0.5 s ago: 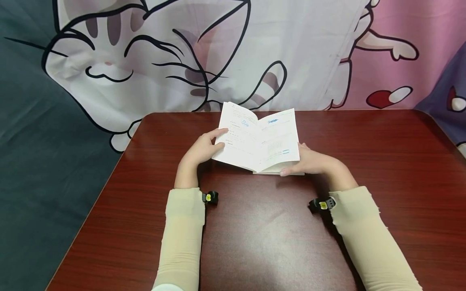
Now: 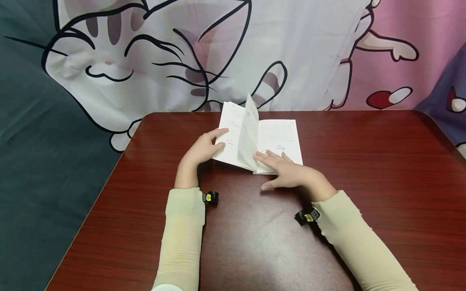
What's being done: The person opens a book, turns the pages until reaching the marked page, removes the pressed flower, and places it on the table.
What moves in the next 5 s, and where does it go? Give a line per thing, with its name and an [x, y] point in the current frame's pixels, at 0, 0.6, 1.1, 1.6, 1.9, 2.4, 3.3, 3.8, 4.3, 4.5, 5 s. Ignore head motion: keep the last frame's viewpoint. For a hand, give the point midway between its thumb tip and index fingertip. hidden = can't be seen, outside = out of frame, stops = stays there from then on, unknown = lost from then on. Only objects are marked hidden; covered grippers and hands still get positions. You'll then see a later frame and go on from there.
right hand: [258, 172] [255, 175] [262, 169] [293, 159] [296, 161] [298, 152] [267, 172] [262, 174] [262, 174] [264, 172] [288, 161]

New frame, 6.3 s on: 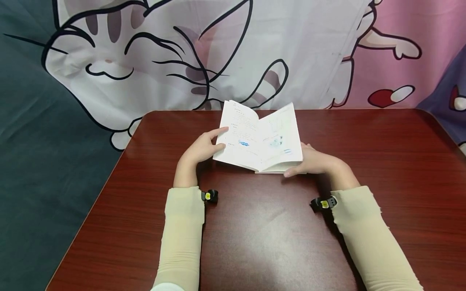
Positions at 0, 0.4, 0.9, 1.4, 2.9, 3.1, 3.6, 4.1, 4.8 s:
right hand: [282, 161] [266, 169] [259, 171] unknown

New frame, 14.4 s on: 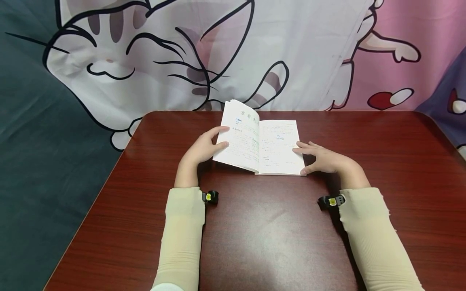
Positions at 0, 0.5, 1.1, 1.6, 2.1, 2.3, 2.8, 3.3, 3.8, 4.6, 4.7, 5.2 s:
right hand: [297, 162] [298, 159] [298, 150] [272, 164] [258, 172] [257, 174] [256, 176] [258, 173] [278, 155] [287, 146] [286, 148] [290, 151]

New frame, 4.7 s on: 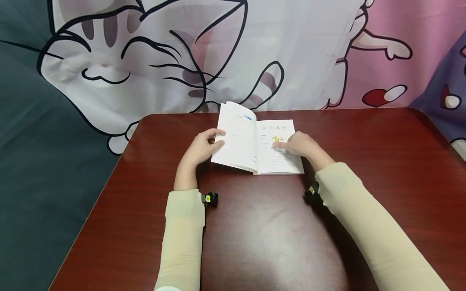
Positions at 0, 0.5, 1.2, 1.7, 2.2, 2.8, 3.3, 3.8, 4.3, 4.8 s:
yellow paperback book: [257, 145] [257, 145] [256, 145] [256, 145] [257, 146] [257, 146] [257, 146] [258, 144] [272, 142] hidden
yellow pressed flower: [277, 141] [283, 143] [279, 147] [285, 142] [322, 140] [326, 142] stops
left hand: [223, 138] [223, 139] [223, 139] [223, 139] [223, 139] [223, 139] [223, 139] [228, 133] [273, 136] unknown
right hand: [283, 147] [287, 150] [289, 153] [294, 148] [328, 147] [334, 152] [335, 151] [336, 145] [340, 141] unknown

